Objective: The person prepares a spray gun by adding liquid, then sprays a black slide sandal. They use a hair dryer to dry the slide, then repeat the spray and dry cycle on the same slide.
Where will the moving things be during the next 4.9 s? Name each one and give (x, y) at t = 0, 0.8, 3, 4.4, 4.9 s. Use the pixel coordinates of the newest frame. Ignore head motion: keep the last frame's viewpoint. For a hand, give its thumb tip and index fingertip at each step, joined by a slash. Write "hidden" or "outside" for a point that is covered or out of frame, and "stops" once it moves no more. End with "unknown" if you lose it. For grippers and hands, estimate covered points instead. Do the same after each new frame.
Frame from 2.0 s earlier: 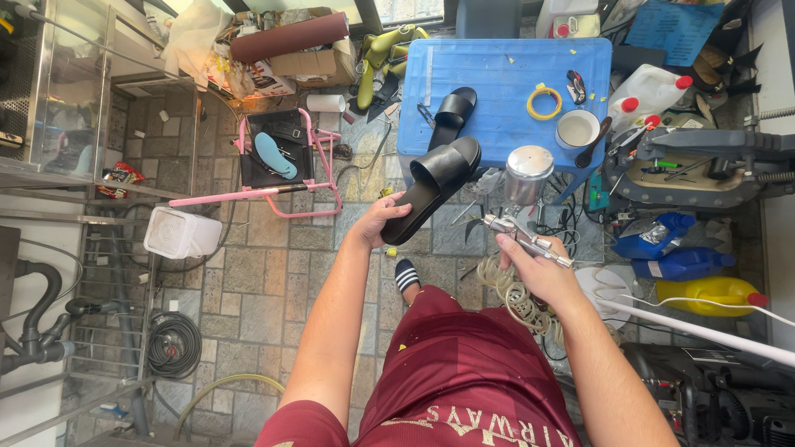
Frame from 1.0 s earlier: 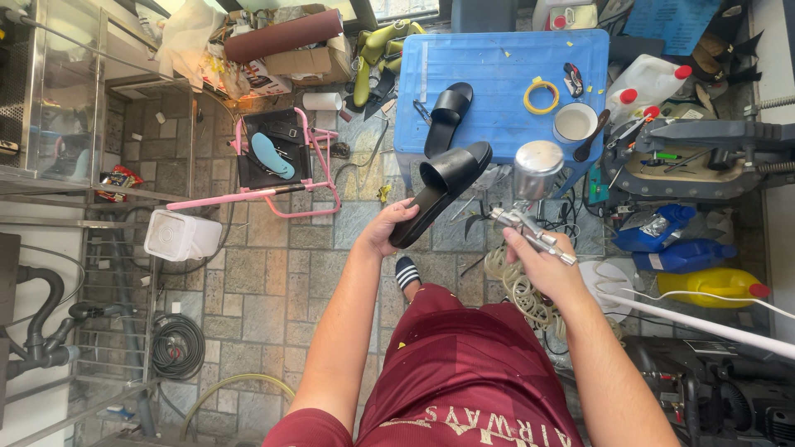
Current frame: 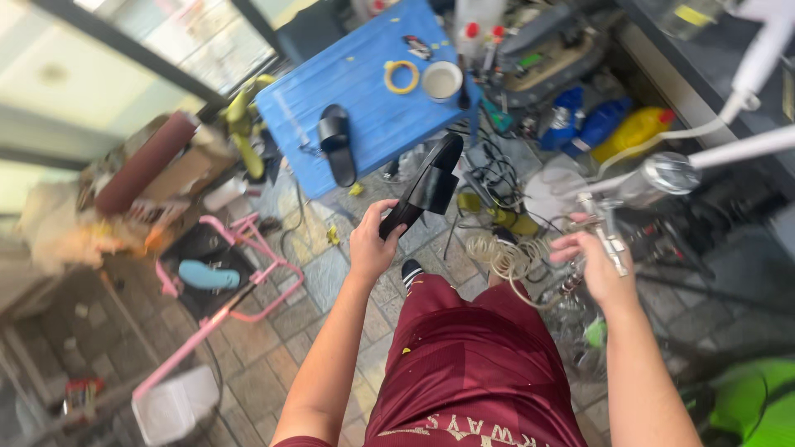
black slide sandal: (425, 187) (505, 177) (404, 173) (377, 197) (380, 196)
metal spray gun with cup: (625, 202) outside hidden hidden hidden
pink and white hair dryer: (768, 27) (768, 27) hidden (461, 191) (450, 183)
left hand: (405, 227)/(394, 204) (489, 205)/(482, 178) (394, 217)/(380, 194) (350, 241)/(355, 213) (353, 244)/(356, 213)
right hand: (585, 235)/(575, 218) outside unknown

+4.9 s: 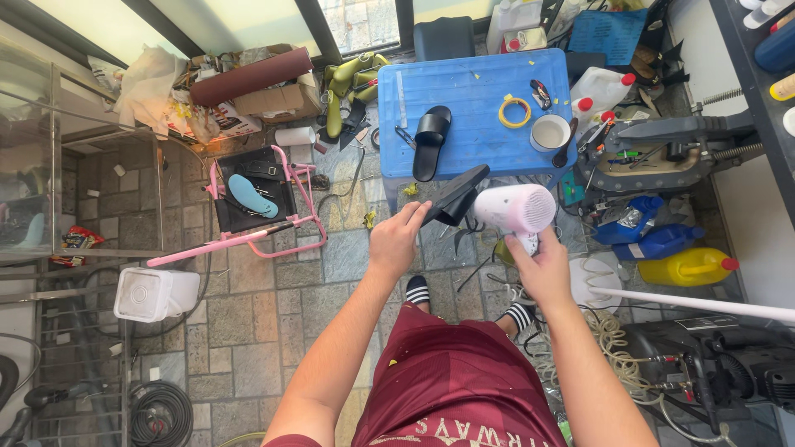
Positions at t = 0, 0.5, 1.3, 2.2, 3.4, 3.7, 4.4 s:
pink and white hair dryer: (517, 212) (506, 213) (506, 206) (496, 211) (506, 209) (495, 216) (508, 206)
left hand: (409, 229)/(426, 202) (412, 226)/(426, 200) (413, 227)/(425, 200) (409, 228)/(424, 200) (419, 233)/(423, 205) stops
right hand: (508, 239)/(512, 228) (500, 241)/(507, 226) (495, 236)/(507, 216) (492, 243)/(501, 223) (502, 239)/(507, 219) (493, 245)/(498, 224) (507, 239)/(512, 219)

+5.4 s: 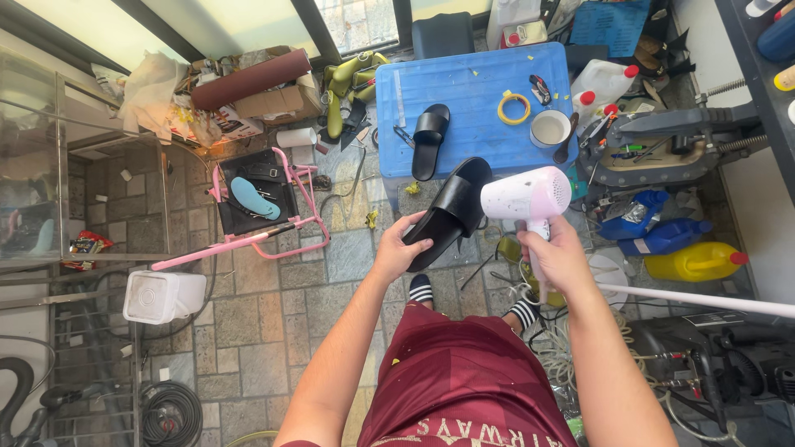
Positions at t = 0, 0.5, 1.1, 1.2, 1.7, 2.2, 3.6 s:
black slide sandal: (448, 212) (451, 210) (450, 214) (449, 215) (448, 215) (445, 214) (450, 229)
pink and white hair dryer: (528, 200) (526, 197) (524, 197) (519, 204) (518, 198) (519, 197) (510, 200)
left hand: (432, 243)/(427, 212) (437, 242)/(431, 214) (438, 245)/(430, 215) (437, 244)/(429, 215) (437, 245)/(429, 216) (431, 241)/(426, 217) (440, 258)/(434, 229)

